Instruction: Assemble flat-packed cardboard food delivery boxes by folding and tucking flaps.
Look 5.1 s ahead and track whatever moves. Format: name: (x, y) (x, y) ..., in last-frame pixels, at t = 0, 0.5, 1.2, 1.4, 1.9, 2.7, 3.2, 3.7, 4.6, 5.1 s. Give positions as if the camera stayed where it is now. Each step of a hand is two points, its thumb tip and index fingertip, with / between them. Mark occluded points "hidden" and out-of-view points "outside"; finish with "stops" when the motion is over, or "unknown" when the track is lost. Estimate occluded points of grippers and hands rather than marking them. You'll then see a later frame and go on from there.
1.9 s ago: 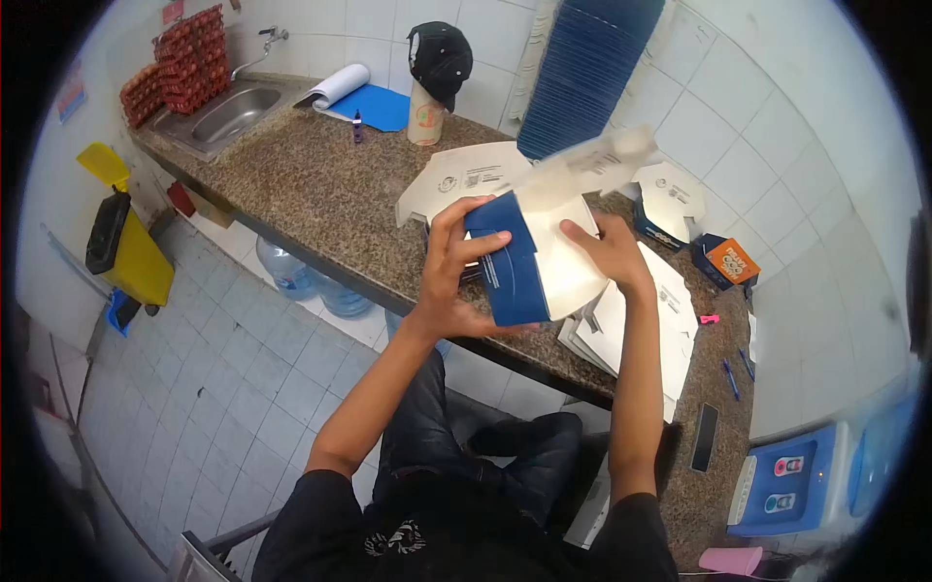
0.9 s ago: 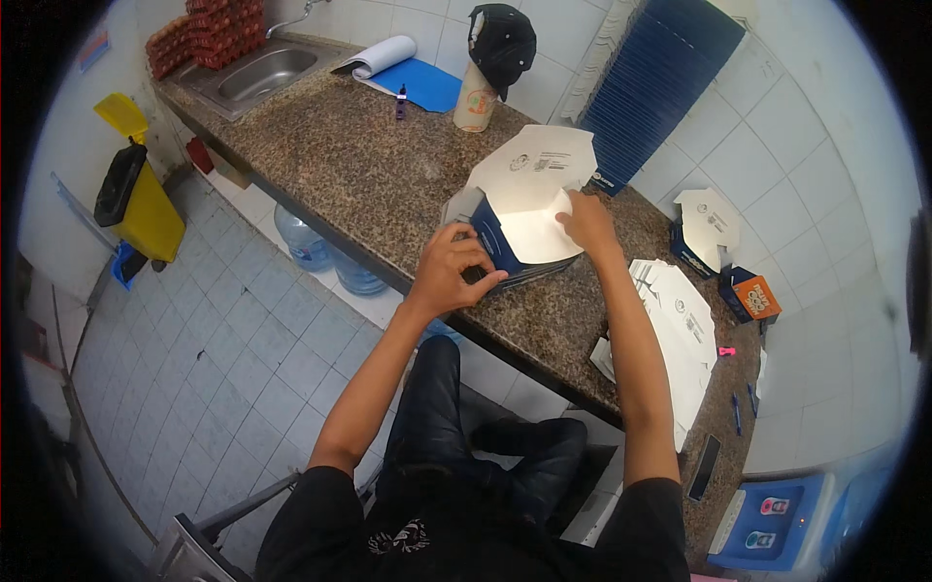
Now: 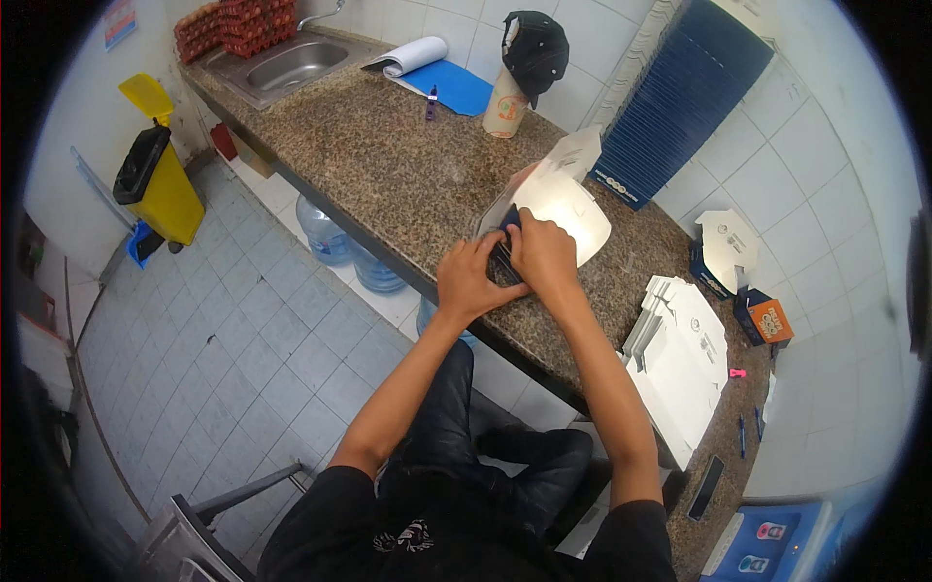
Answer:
blue and orange cardboard food box: (553, 208) (552, 215) (537, 227) (540, 231) (529, 237) (528, 243) (530, 234) (559, 227) (563, 242) (568, 245)
blue and orange cardboard food box: (724, 253) (724, 253) (724, 253) (724, 253) (724, 253) (724, 253) (724, 253) (724, 249) (683, 295) (661, 245)
stack of nested cardboard food boxes: (502, 259) (499, 258) (533, 278) (535, 281) (522, 288) (521, 287) (519, 270) (557, 261) (562, 279) (571, 280)
left hand: (528, 285)/(500, 237) (521, 284)/(501, 233) (482, 209)/(478, 212) (485, 198)/(488, 207) (478, 213)/(474, 210) (478, 231)/(485, 212) (480, 231)/(482, 209) (530, 248)/(515, 217) (542, 301)/(517, 233) (532, 298)/(534, 271)
right hand: (510, 228)/(522, 228) (505, 243)/(515, 243) (587, 211)/(583, 221) (592, 221)/(586, 225) (581, 228)/(577, 241) (577, 242)/(568, 246) (655, 233)/(655, 242) (693, 257)/(700, 245) (717, 308)/(729, 311) (659, 277)/(663, 264)

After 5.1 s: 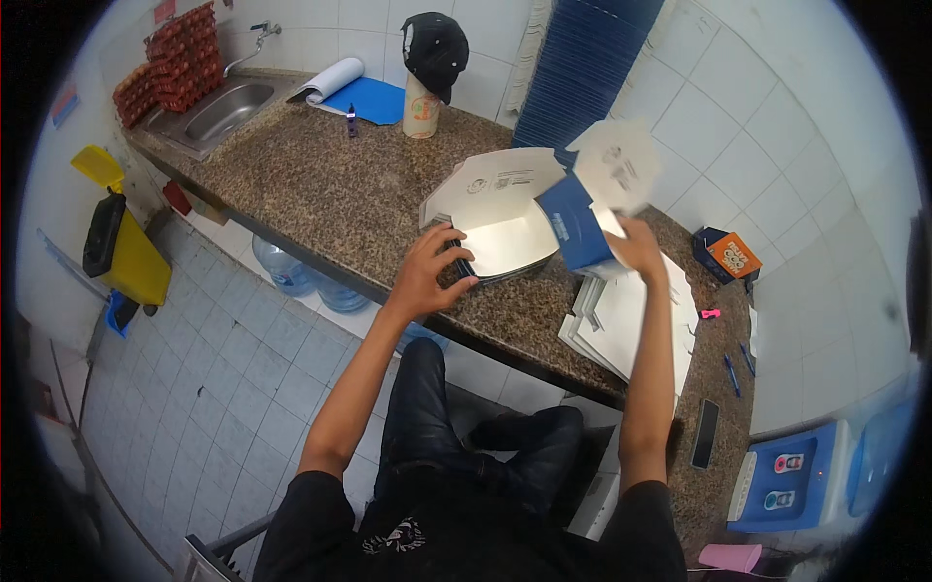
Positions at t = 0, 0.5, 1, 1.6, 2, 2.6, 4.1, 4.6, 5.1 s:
blue and orange cardboard food box: (594, 204) (508, 215) (498, 208) (515, 206) (516, 213) (510, 212) (518, 216) (518, 217) (509, 214)
blue and orange cardboard food box: (725, 256) (725, 256) (725, 256) (725, 256) (725, 256) (725, 256) (725, 256) (723, 237) (658, 298)
stack of nested cardboard food boxes: (504, 255) (503, 271) (467, 271) (465, 248) (467, 251) (514, 259) (512, 254) stops
left hand: (472, 281)/(467, 254) (482, 281)/(468, 267) (487, 281)/(471, 271) (485, 275)/(461, 234) (490, 276)/(465, 231) (483, 242)/(471, 209) (479, 245)/(457, 207) stops
right hand: (600, 235)/(602, 222) (540, 212)/(544, 200) (492, 275)/(497, 271) (477, 230)/(483, 225) (470, 247)/(478, 237) (553, 182)/(551, 196) (673, 219)/(677, 218) (727, 245)/(727, 235) (765, 316)/(755, 313)

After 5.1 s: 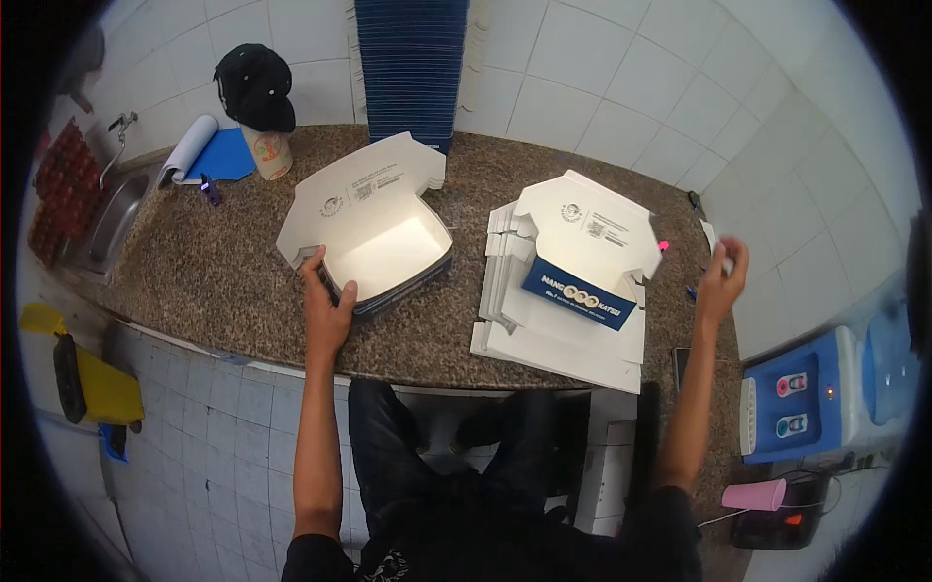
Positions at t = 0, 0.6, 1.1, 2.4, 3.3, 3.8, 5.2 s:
blue and orange cardboard food box: (585, 259) (587, 231) (586, 228) (392, 218) (386, 214) (376, 219) (352, 188)
stack of nested cardboard food boxes: (390, 275) (397, 275) (400, 277) (399, 290) (354, 287) (386, 278) (368, 240)
left hand: (355, 281)/(321, 247) (370, 302)/(334, 273) (373, 306)/(365, 294) (382, 304)/(361, 303) (384, 307)/(343, 272) (395, 305)/(340, 263) (316, 232)/(291, 223)
right hand: (721, 246)/(708, 245) (640, 236)/(638, 255) (626, 227)/(621, 243) (431, 207)/(441, 184) (353, 268)/(364, 258) (386, 193)/(403, 184) (639, 314)/(657, 308)

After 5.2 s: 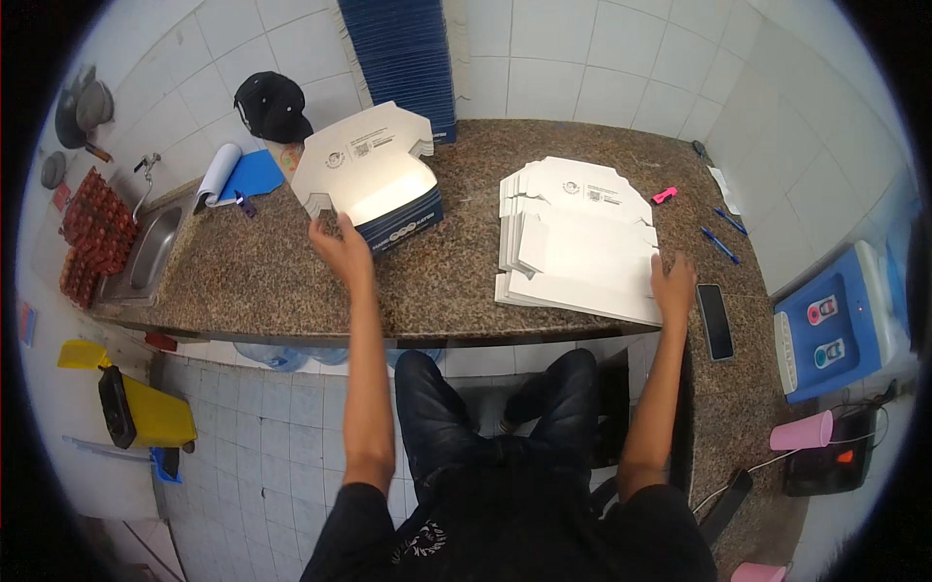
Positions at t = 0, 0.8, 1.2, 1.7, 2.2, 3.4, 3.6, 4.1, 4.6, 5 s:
blue and orange foldable box blank: (582, 240) (585, 224) (574, 186) (564, 227) (397, 250) (395, 399) (405, 403) (484, 450) (477, 456) (476, 420)
left hand: (347, 217)/(324, 214) (580, 273)/(571, 258) (599, 242)/(585, 211) (565, 238)/(555, 230) (426, 363)/(414, 327) (426, 439)/(446, 453) (443, 444)/(447, 429) (466, 459)/(463, 440) (461, 455)/(453, 429) (434, 476)/(440, 457)
right hand: (657, 257)/(674, 250) (662, 246)/(666, 252) (568, 312)/(577, 287) (561, 308)/(550, 281) (462, 407)/(480, 358) (456, 455)/(456, 442) (466, 457)/(467, 441) (490, 456)/(486, 440) (478, 489)/(475, 458) (527, 430)/(539, 405)

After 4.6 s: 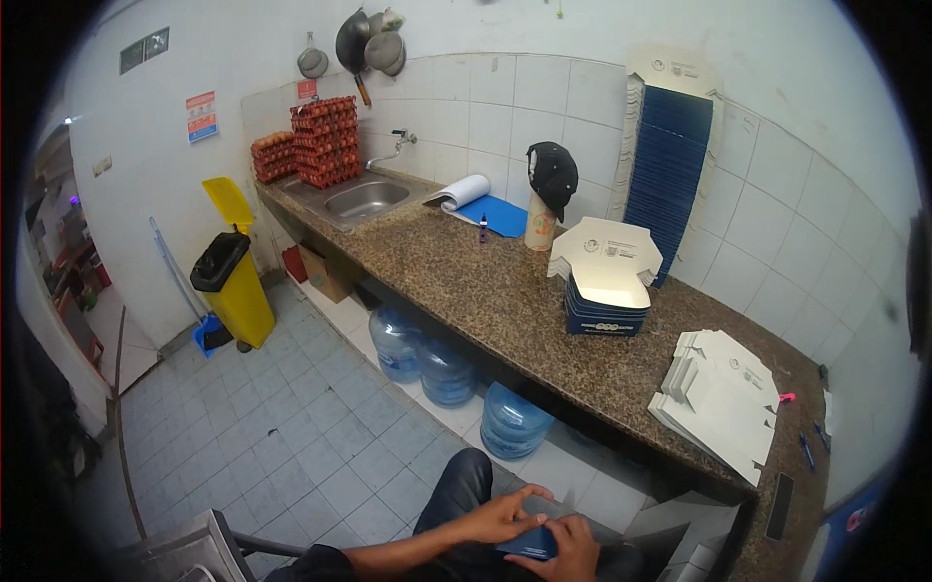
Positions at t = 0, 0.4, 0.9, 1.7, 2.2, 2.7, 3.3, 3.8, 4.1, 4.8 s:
blue and orange foldable box blank: (533, 531) (558, 501) (513, 563) (550, 496) (537, 498) (564, 482) (545, 511) (525, 558) (538, 527) (722, 327)
blue and orange foldable box blank: (722, 399) (722, 399) (722, 399) (722, 399) (722, 399) (722, 399) (722, 399) (722, 399) (722, 399) (740, 408)
left hand: (539, 513)/(544, 491) (506, 514)/(519, 505) (522, 565)/(525, 573) (532, 498)/(535, 509) (507, 479)/(516, 494) (517, 484)/(541, 486) (507, 506)/(515, 525) (446, 533)/(485, 520) (475, 526)/(505, 486) (516, 498)/(535, 490)
right hand: (531, 548)/(553, 519) (599, 526)/(617, 513) (542, 573)/(538, 550) (513, 552)/(528, 549) (514, 528)/(525, 511) (532, 515)/(540, 506) (527, 525)/(544, 523) (574, 518)/(562, 502) (606, 526)/(585, 517) (712, 413)/(724, 398)

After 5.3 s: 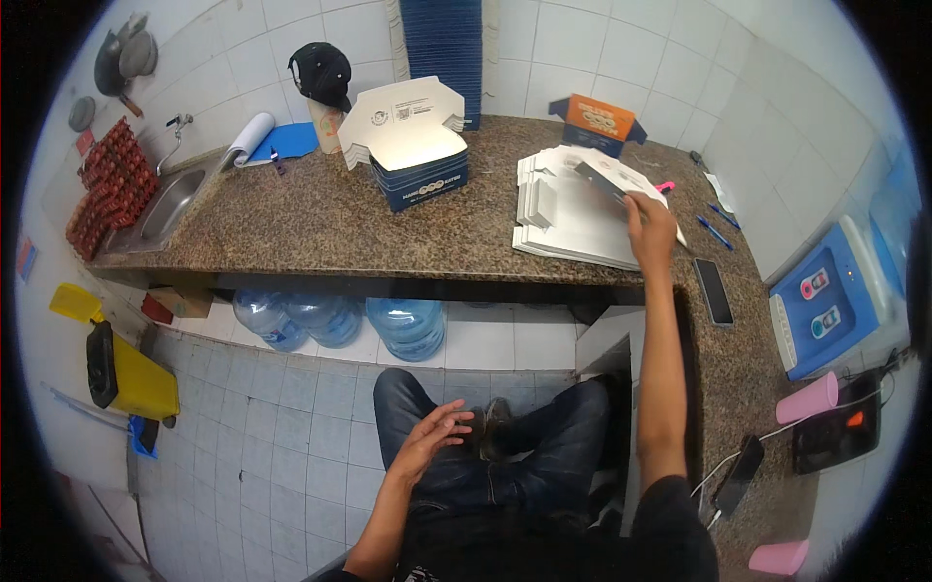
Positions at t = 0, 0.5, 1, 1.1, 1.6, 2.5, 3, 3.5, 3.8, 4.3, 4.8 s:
blue and orange foldable box blank: (629, 189) (472, 359) (418, 365) (449, 389) (415, 389) (407, 379) (478, 425) (473, 426) (472, 423) (472, 433) (464, 439)
left hand: (451, 418)/(462, 402) (431, 392)/(433, 389) (451, 408)/(434, 386) (418, 393)/(416, 387) (428, 390)/(431, 391) (452, 395)/(454, 406) (445, 419)/(444, 397) (451, 420)/(450, 396) (453, 412)/(449, 384) (463, 435)/(461, 441) (455, 422)/(444, 440)
right hand: (618, 208)/(620, 205) (492, 418)/(498, 408) (451, 454)/(445, 413) (454, 461)/(446, 409) (462, 431)/(464, 400) (477, 403)/(471, 391) (483, 413)/(483, 401) (476, 426)/(473, 411) (466, 440)/(470, 415) (472, 446)/(476, 414) (472, 426)/(474, 419)

